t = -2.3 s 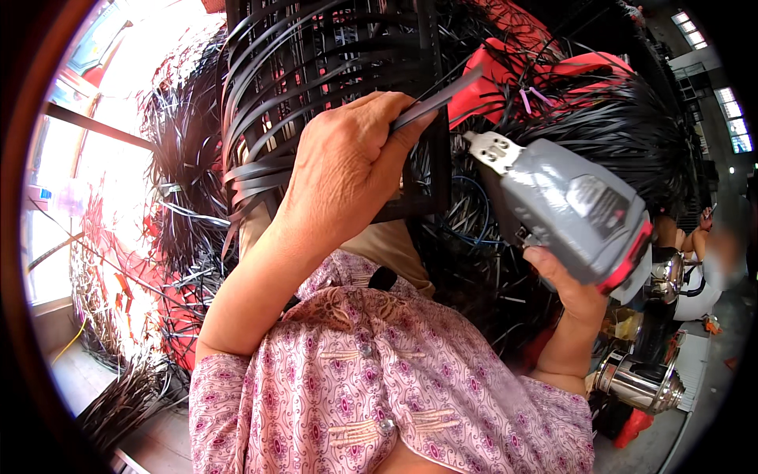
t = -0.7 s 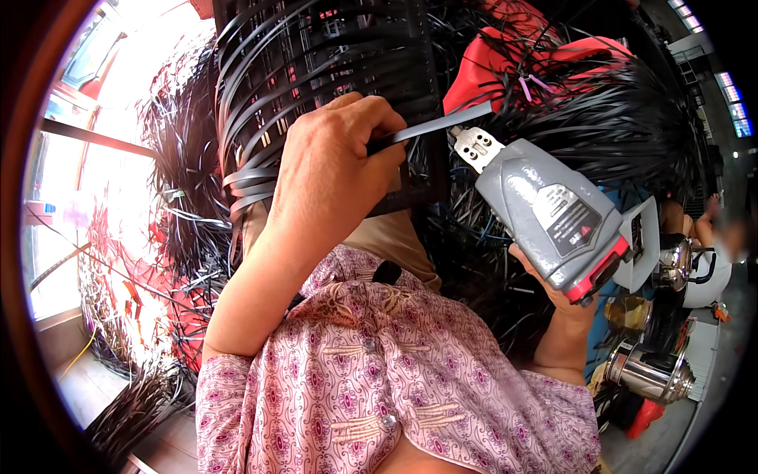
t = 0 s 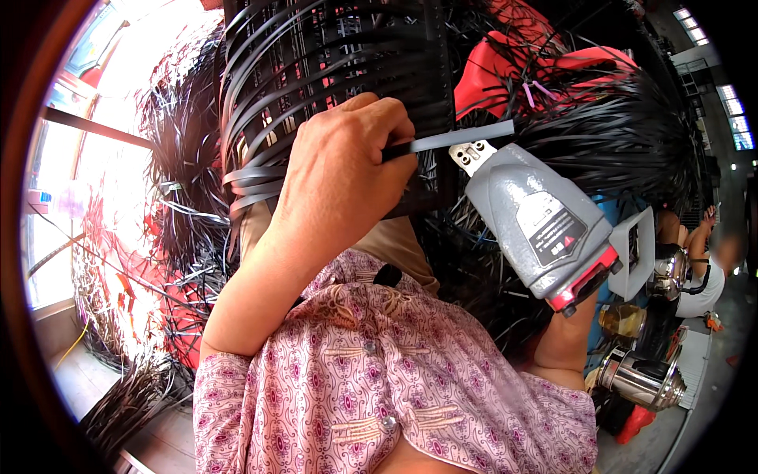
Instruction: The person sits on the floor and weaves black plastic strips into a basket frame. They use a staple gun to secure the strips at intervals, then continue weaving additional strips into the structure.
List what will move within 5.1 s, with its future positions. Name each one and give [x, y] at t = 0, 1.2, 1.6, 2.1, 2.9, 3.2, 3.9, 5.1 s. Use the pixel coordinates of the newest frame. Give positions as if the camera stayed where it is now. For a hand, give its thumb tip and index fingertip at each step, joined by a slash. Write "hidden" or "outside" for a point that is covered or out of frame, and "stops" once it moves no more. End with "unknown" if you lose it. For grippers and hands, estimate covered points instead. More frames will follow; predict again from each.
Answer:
grey and red staple gun: [535, 223] [574, 219] [565, 215] [556, 212] [540, 222] [540, 217] [536, 203] [564, 215]
black woven basket frame: [338, 101] [341, 83] [341, 83] [346, 88] [345, 94] [343, 93] [333, 89] [348, 90]
black plastic strip: hidden [234, 84] [403, 135] [437, 145] [430, 133] [430, 133] [426, 113] hidden
left hand: [391, 151]/[397, 132] [236, 120]/[311, 82] [420, 148]/[417, 152] [424, 148]/[424, 137] [413, 138]/[410, 123] [414, 136]/[411, 121] [412, 131]/[415, 113] [431, 166]/[417, 162]
right hand: [518, 234]/[544, 181] [542, 249]/[557, 238] [534, 252]/[555, 229] [526, 256]/[556, 221] [559, 223]/[537, 207] [545, 214]/[532, 191] [529, 247]/[549, 206] [533, 260]/[565, 223]

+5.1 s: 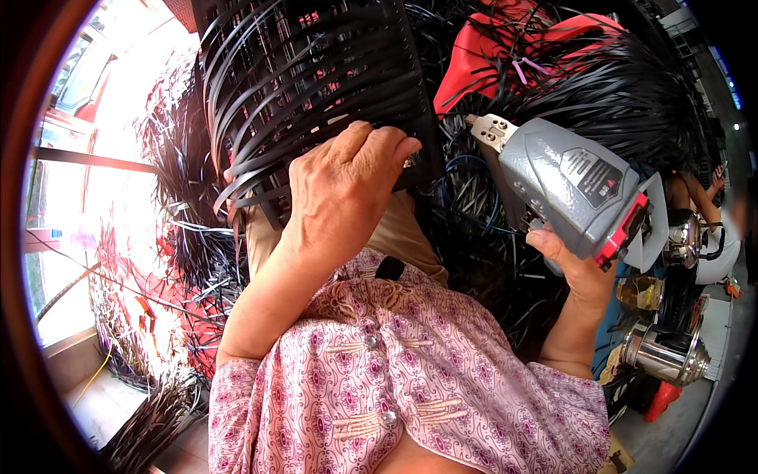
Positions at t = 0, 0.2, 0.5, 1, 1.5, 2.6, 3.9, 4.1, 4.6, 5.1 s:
grey and red staple gun: [561, 186] [559, 186] [558, 188] [549, 191] [557, 195] [583, 193] [539, 185] [539, 182] [532, 179] [556, 172]
black woven basket frame: [314, 89] [314, 90] [316, 87] [314, 90] [316, 93] [292, 99] [309, 87] [306, 86] [304, 84] [305, 79]
black plastic strip: hidden hidden hidden hidden hidden [425, 193] [288, 157] [287, 157] [286, 156] [277, 157]
left hand: [409, 150]/[394, 148] [404, 139]/[385, 145] [407, 128]/[383, 136] [402, 130]/[384, 133] [397, 145]/[398, 133] [426, 203]/[406, 175] [404, 137]/[401, 121] [403, 138]/[399, 122] [411, 138]/[401, 127] [400, 130]/[393, 120]
right hand: [534, 236]/[563, 194] [521, 242]/[564, 191] [530, 238]/[560, 187] [532, 226]/[552, 170] [541, 229]/[563, 175] [545, 231]/[580, 180] [523, 194]/[535, 137] [519, 190]/[530, 137] [517, 203]/[527, 161] [527, 224]/[553, 182]

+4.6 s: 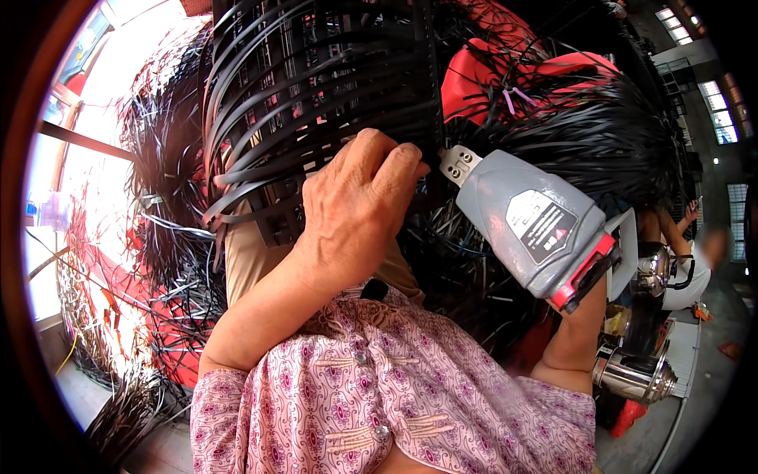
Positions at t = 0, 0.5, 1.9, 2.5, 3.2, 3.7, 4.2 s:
grey and red staple gun: [528, 223] [546, 213] [497, 80] stops
black woven basket frame: [326, 104] [326, 98] [335, 21] [292, 99] [310, 99] [311, 118] [308, 94]
left hand: [420, 172]/[413, 162] [410, 163]/[406, 153] [393, 160]/[406, 119] [352, 208]/[356, 186] [350, 214]/[357, 199] [265, 242]/[253, 217] [237, 182]/[182, 141]
right hand: [516, 246]/[527, 206] [515, 260]/[541, 221] [473, 58]/[460, 60] [401, 166]/[385, 173] [410, 192]/[390, 191] [419, 180]/[401, 176] [447, 157]/[431, 167]

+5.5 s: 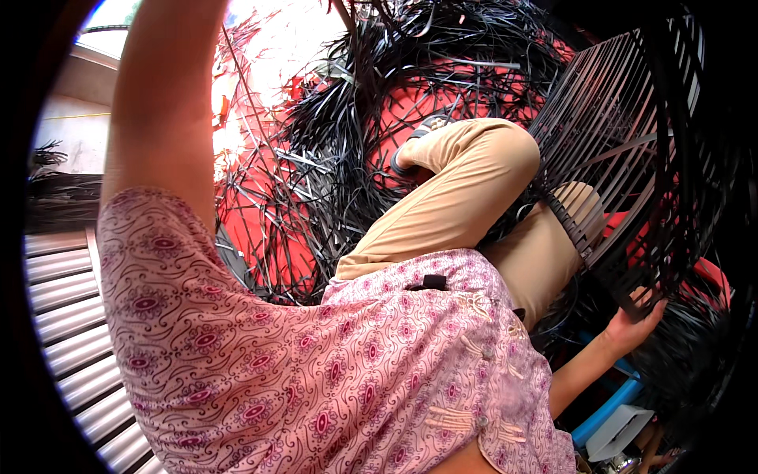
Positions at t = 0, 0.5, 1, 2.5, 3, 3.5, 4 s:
black woven basket frame: [628, 160] [625, 167] [608, 207] [635, 204] [643, 175] [645, 150] [641, 76]
right hand: [663, 305]/[663, 282] [658, 316]/[656, 297] [657, 333]/[660, 311] [660, 314]/[661, 296] [697, 232]/[693, 225] [709, 181]/[700, 183] [695, 108]/[690, 110]

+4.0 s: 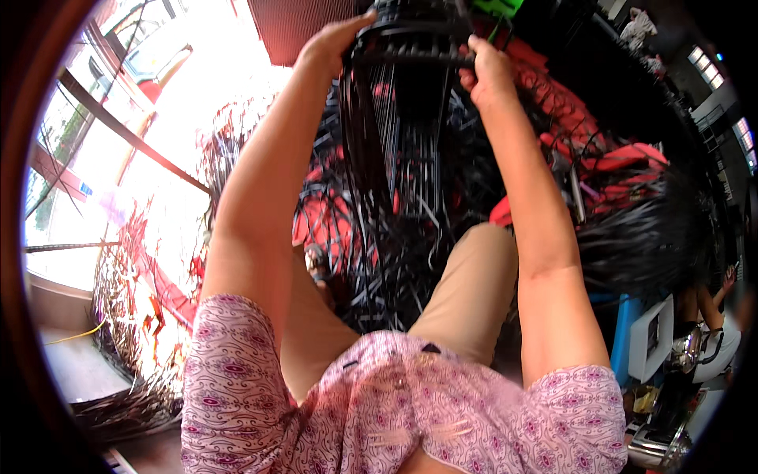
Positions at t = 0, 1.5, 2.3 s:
black woven basket frame: [405, 65] [439, 147] [442, 145]
left hand: [377, 13]/[383, 25] [329, 163]/[326, 119] [319, 159]/[315, 121]
right hand: [472, 36]/[470, 44] [520, 213]/[486, 199] [502, 227]/[482, 232]

